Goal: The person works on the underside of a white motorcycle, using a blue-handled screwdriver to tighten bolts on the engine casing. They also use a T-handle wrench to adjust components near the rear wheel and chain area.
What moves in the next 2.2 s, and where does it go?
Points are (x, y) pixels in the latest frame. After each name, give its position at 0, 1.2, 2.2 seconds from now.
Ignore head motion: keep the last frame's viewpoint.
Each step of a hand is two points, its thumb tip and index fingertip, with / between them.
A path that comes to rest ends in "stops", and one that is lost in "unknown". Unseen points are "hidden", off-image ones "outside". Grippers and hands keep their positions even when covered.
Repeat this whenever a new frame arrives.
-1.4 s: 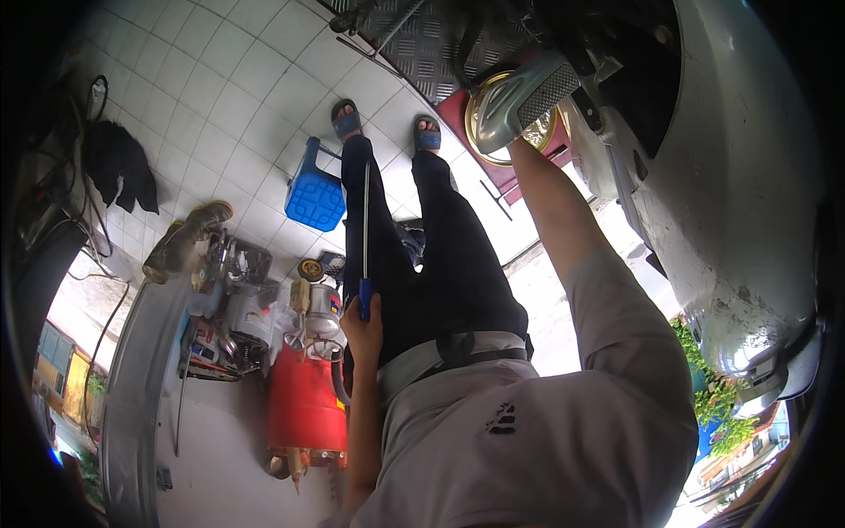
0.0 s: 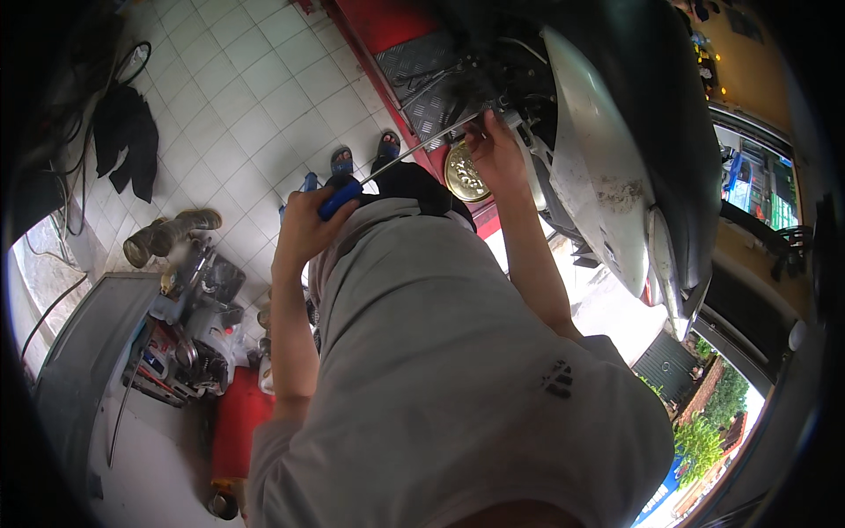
blue-handled long screwdriver: (393, 162) (414, 139) (469, 178)
left hand: (354, 203)/(337, 204) (378, 176)/(354, 183) (432, 215)/(433, 189)
right hand: (491, 114)/(483, 109) (513, 96)/(502, 94) (540, 152)/(530, 148)

